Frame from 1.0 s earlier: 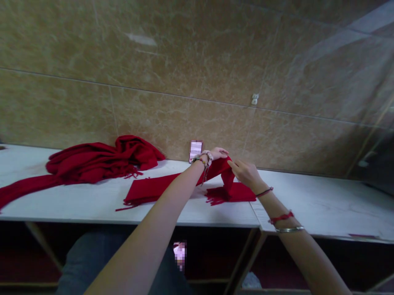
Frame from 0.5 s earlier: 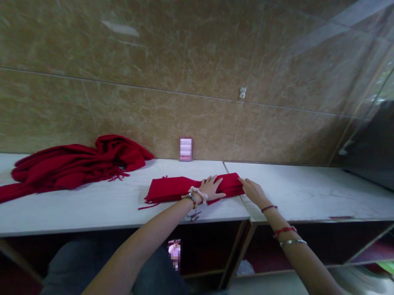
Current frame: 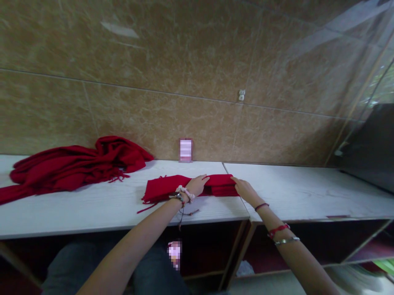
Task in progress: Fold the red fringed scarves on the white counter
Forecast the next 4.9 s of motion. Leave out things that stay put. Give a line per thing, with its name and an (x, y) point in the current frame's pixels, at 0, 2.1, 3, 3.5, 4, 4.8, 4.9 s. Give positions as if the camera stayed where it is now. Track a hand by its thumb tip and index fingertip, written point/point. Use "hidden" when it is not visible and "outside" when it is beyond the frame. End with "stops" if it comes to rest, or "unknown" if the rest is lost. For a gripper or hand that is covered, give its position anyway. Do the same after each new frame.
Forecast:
red fringed scarf: (188, 185) (177, 186) (160, 181) (154, 184) (159, 180) (162, 186) (162, 186)
left hand: (200, 185)/(209, 178) (132, 178)/(136, 169) unknown
right hand: (237, 185)/(230, 178) (214, 188)/(213, 174) (192, 197)/(187, 181) (175, 195)/(177, 174) (195, 169)/(195, 160) (199, 197)/(188, 194) (205, 194)/(194, 191)

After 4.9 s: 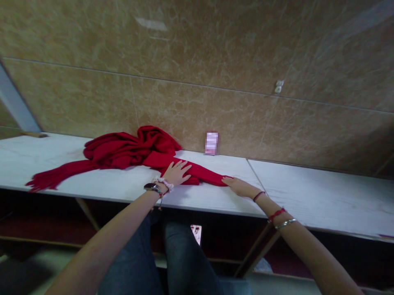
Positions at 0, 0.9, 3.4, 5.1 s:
red fringed scarf: (191, 173) (207, 170) (201, 172) (186, 175)
left hand: (189, 175)/(191, 166) (194, 176)/(206, 172) (191, 161)/(189, 160) (166, 177)/(176, 165)
right hand: (230, 186)/(220, 182) (217, 187)/(211, 172) (230, 178)/(226, 173) (190, 186)/(193, 169)

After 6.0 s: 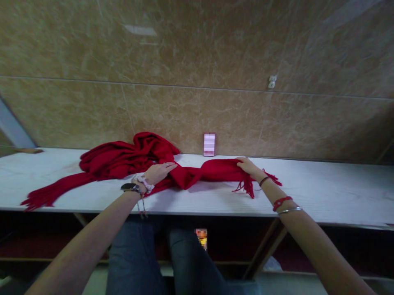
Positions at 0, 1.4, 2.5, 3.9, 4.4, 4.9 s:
red fringed scarf: (192, 175) (198, 173) (182, 173) (184, 176) (187, 176) (179, 175)
left hand: (166, 171)/(176, 166) (192, 174)/(194, 170) (201, 176)/(209, 172) (226, 178)/(223, 171) (233, 182)/(236, 178) (216, 181)/(221, 177)
right hand: (238, 166)/(230, 164) (254, 172)/(250, 168) (252, 178)/(247, 167) (253, 178)/(247, 170) (250, 181)/(246, 181) (258, 182)/(255, 185)

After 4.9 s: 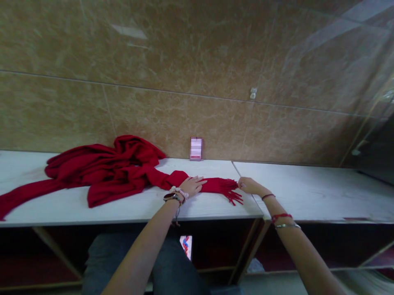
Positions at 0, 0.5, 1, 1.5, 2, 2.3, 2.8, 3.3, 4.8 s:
left hand: (201, 186)/(206, 182) (200, 186)/(205, 181) (200, 186)/(205, 180) (200, 184)/(203, 182) (194, 184)/(199, 181) stops
right hand: (241, 186)/(238, 188) (230, 191)/(225, 193) (226, 190)/(222, 189) (233, 181)/(226, 179) (232, 186)/(227, 186) (235, 182)/(228, 181) (236, 184)/(232, 184) (235, 185)/(230, 185) (231, 181)/(228, 179)

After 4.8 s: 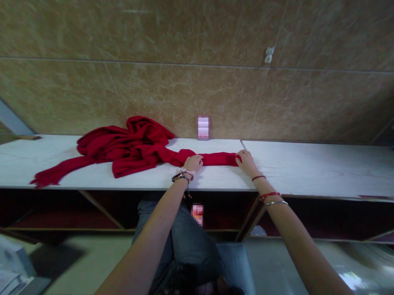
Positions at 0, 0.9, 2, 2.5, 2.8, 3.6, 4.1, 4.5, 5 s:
red fringed scarf: (175, 158) (175, 158) (176, 159) (176, 158) (178, 158) (212, 158) (208, 159) (216, 159) (215, 161)
left hand: (201, 161)/(204, 158) (201, 161)/(203, 158) (201, 161)/(204, 158) (201, 161)/(203, 158) (202, 160)/(203, 159) (205, 164)/(207, 156) (166, 159)/(155, 146) (168, 159)/(171, 157) (179, 157)/(179, 150)
right hand: (237, 159)/(235, 156) (240, 162)/(237, 159) (229, 157)/(226, 158) (221, 160)/(219, 155) (231, 161)/(228, 155) (224, 160)/(221, 153) (223, 162)/(220, 158) (238, 158)/(239, 160) (239, 157)/(238, 159)

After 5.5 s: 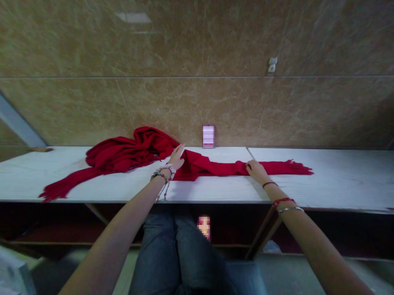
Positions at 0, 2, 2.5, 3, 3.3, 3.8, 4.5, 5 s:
red fringed scarf: (222, 169) (205, 169) (208, 170) stops
left hand: (184, 158)/(186, 145) (111, 161)/(107, 156) (111, 180)/(117, 166) (129, 183)/(138, 175) (135, 182)/(146, 171) (156, 182)/(164, 176) (178, 172)/(182, 166) (193, 177)/(196, 169)
right hand: (248, 167)/(246, 168) (257, 167)/(255, 168) (257, 167)/(254, 167) (215, 177)/(210, 171) (218, 176)/(211, 172) (223, 177)/(214, 175) (212, 170)/(208, 167) (237, 171)/(233, 166)

